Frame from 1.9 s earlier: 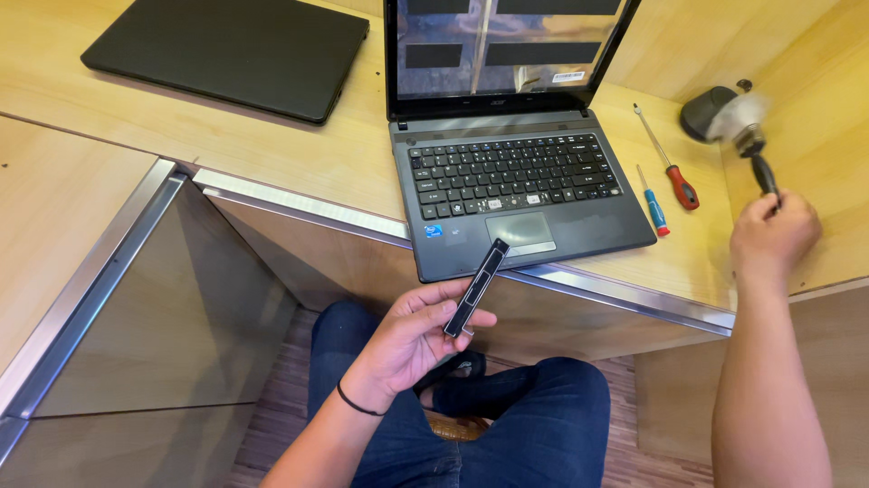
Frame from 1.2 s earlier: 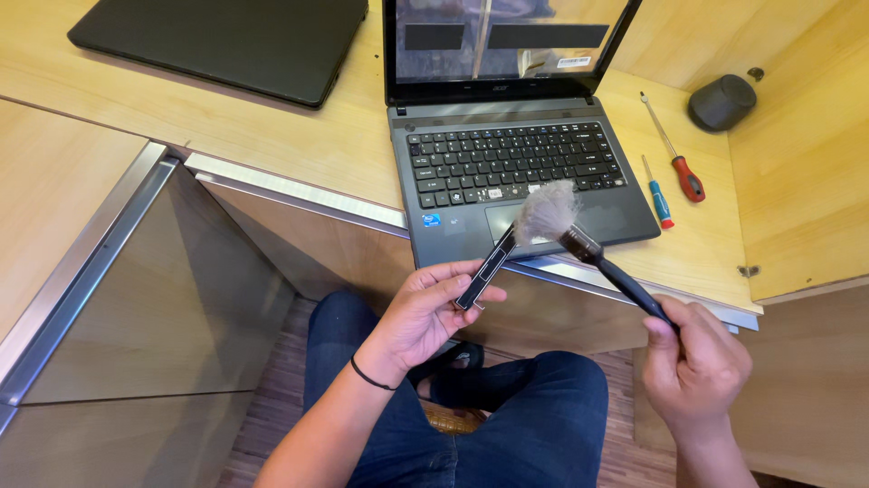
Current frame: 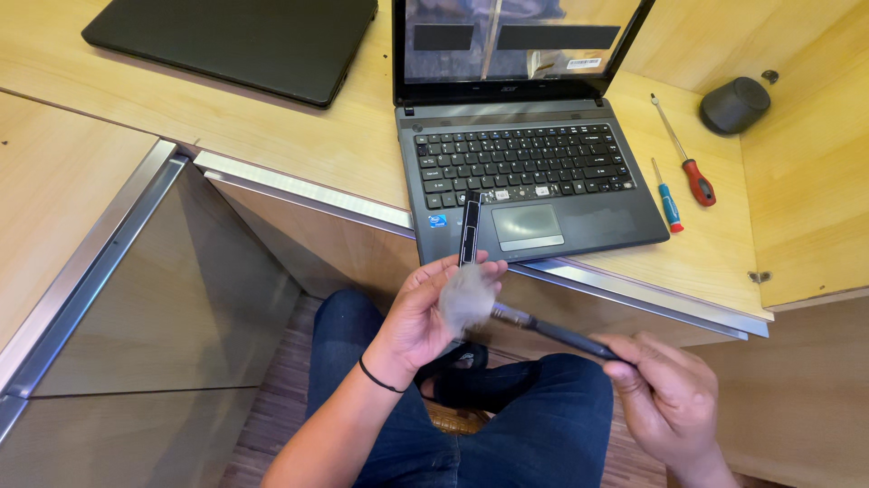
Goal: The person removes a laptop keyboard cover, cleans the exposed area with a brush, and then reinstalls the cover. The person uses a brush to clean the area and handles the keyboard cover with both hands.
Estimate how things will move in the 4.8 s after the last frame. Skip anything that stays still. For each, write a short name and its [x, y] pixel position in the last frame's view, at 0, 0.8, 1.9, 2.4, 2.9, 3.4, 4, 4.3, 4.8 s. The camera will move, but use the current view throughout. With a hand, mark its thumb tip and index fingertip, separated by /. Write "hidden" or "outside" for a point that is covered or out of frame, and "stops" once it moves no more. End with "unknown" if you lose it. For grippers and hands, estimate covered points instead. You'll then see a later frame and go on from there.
black spacebar keycap: [468, 245] [471, 270] [458, 277] [486, 284] [521, 305] [519, 353] [520, 362] [516, 332] [523, 296]
black-handled paintbrush: [513, 316] [550, 239] [767, 174] [738, 182] stops
left hand: [452, 271]/[472, 261] [449, 286]/[470, 261] [440, 301]/[454, 275] [462, 311]/[476, 288] [487, 320]/[507, 308] [487, 355]/[508, 338] [476, 363]/[500, 345] [467, 333]/[483, 324] [497, 301]/[508, 290]
right hand: [606, 365]/[592, 339] [640, 294]/[632, 279] [808, 220]/[812, 217] [687, 238]/[672, 230] [554, 295]/[543, 284] [557, 345]/[547, 328] [572, 354]/[573, 336] [573, 333]/[558, 319] [569, 286]/[564, 296]

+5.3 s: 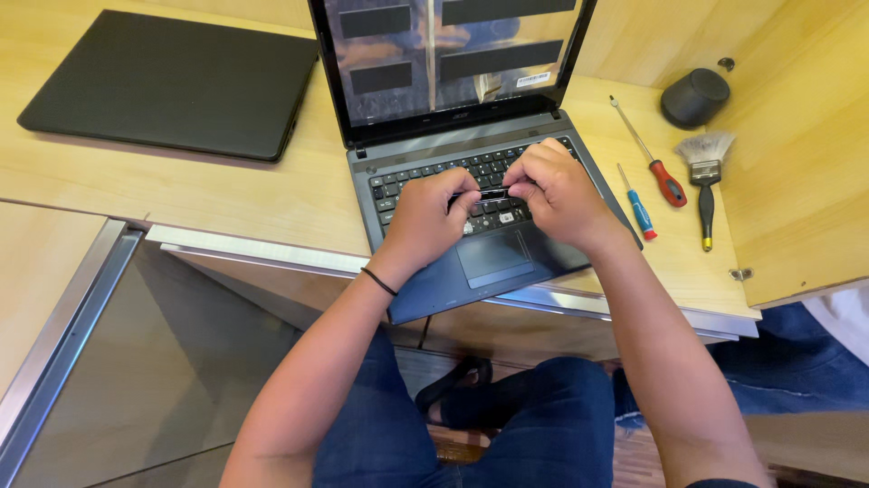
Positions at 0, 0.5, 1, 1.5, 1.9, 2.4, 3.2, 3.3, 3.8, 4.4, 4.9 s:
black spacebar keycap: [492, 192] [497, 196] [509, 194] [497, 196] [496, 191] [495, 186] [499, 190] [499, 189] [498, 189] [496, 200] [497, 216]
left hand: [476, 192]/[476, 199] [472, 189]/[483, 189] [485, 203]/[488, 164] [466, 189]/[467, 180] [464, 186]/[467, 176] [455, 190]/[465, 182] [463, 196]/[469, 194] [461, 195]/[467, 192] [462, 195]/[468, 192] [474, 207]/[476, 205] [497, 216]/[489, 220]
right hand: [505, 184]/[508, 185] [516, 188]/[524, 198] [525, 197]/[529, 201] [535, 189]/[522, 199] [528, 194]/[521, 193] [545, 182]/[530, 176] [542, 186]/[533, 186] [539, 190]/[531, 184] [540, 188]/[532, 184] [533, 190]/[529, 196] [504, 214]/[506, 224]

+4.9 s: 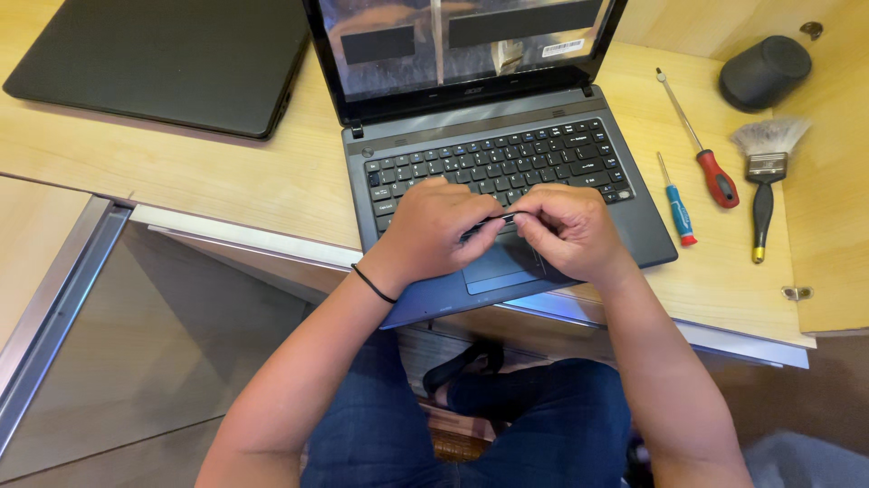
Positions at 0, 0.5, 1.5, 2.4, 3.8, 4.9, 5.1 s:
black spacebar keycap: [502, 216] [502, 216] [499, 218] [499, 210] [504, 189] [492, 205] [495, 207]
left hand: [502, 216]/[492, 221] [493, 215]/[480, 229] [488, 215]/[475, 231] [485, 210]/[476, 223] [468, 190]/[485, 194] [456, 220]/[464, 209] [453, 228]/[456, 216]
right hand: [512, 213]/[512, 224] [510, 216]/[508, 229] [509, 215]/[512, 226] [525, 208]/[521, 220] [540, 176]/[531, 182] [532, 198]/[522, 190] [535, 204]/[525, 192]

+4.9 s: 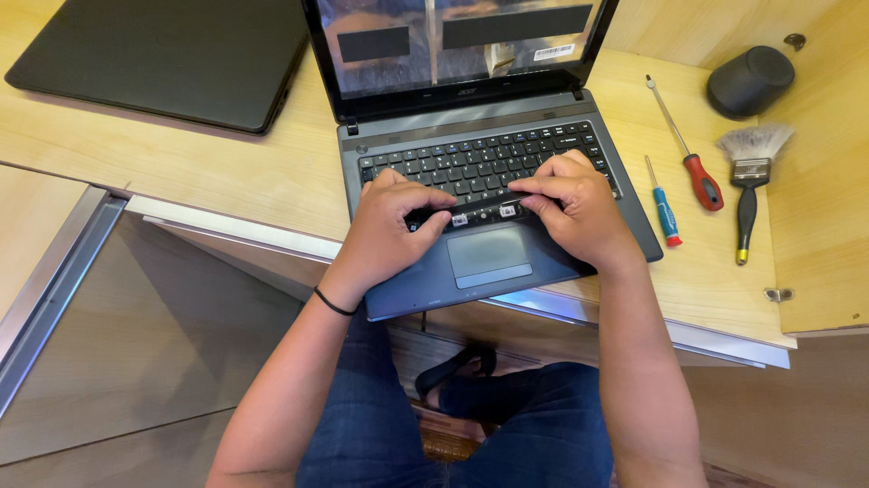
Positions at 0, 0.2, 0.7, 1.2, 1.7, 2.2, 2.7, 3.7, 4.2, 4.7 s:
left hand: [447, 215]/[454, 205] [443, 224]/[447, 212] [448, 227]/[448, 224] [441, 260]/[445, 231] [442, 260]/[445, 229] [441, 260]/[446, 229] [417, 250]/[437, 231] [411, 249]/[433, 234] [377, 244]/[391, 222] [379, 238]/[390, 216]
right hand: [521, 196]/[512, 188] [525, 203]/[515, 191] [521, 221]/[512, 195] [520, 215]/[516, 202] [518, 212]/[520, 215] [509, 226]/[496, 225] [460, 248]/[446, 233] [510, 245]/[500, 226] [444, 268]/[425, 231] [518, 245]/[502, 217]

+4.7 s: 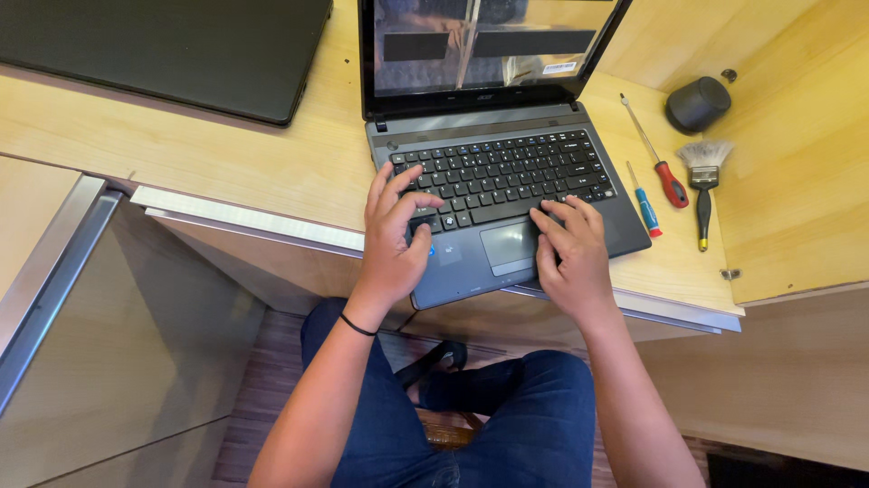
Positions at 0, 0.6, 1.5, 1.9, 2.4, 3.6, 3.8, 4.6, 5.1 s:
left hand: [424, 230]/[440, 208] [459, 241]/[467, 218] [459, 230]/[468, 226] [453, 226]/[467, 216] [458, 228]/[467, 224] [495, 239]/[500, 230] [493, 242]/[500, 228] [480, 276]/[499, 223] [478, 281]/[501, 220]
right hand: [546, 236]/[532, 210] [476, 240]/[472, 217] [526, 230]/[503, 218] [514, 246]/[479, 221] [594, 204]/[578, 198] [561, 226]/[540, 217] [546, 226]/[528, 223] [509, 313]/[517, 218] [505, 287]/[510, 212]

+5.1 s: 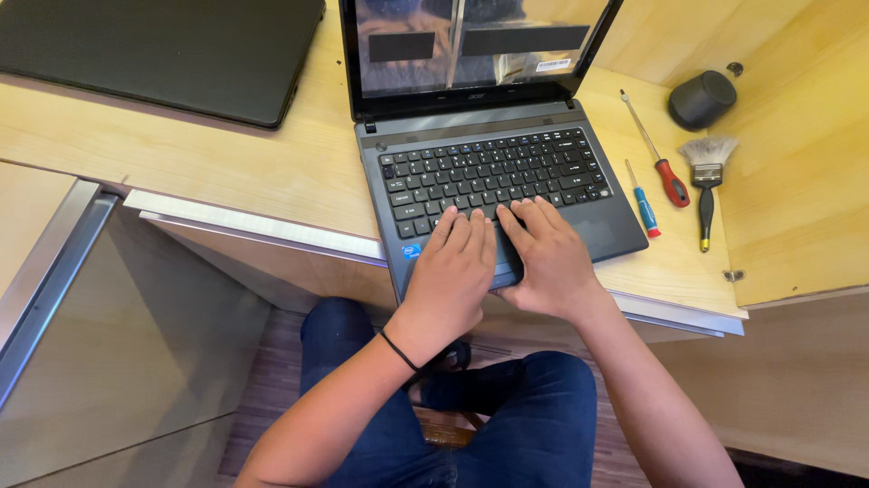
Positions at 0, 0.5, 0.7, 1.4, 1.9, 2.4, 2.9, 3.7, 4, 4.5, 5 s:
left hand: [466, 282]/[488, 221] [433, 374]/[446, 370] [421, 369]/[424, 358] [415, 357]/[416, 351] stops
right hand: [495, 288]/[498, 212] [471, 297]/[462, 219] [469, 298]/[464, 221] [546, 218]/[541, 200] [563, 205]/[560, 182] [571, 201]/[555, 203] [569, 203]/[554, 209] [569, 201]/[557, 207] [572, 205]/[554, 206] [578, 215]/[565, 201] [583, 215]/[564, 188]

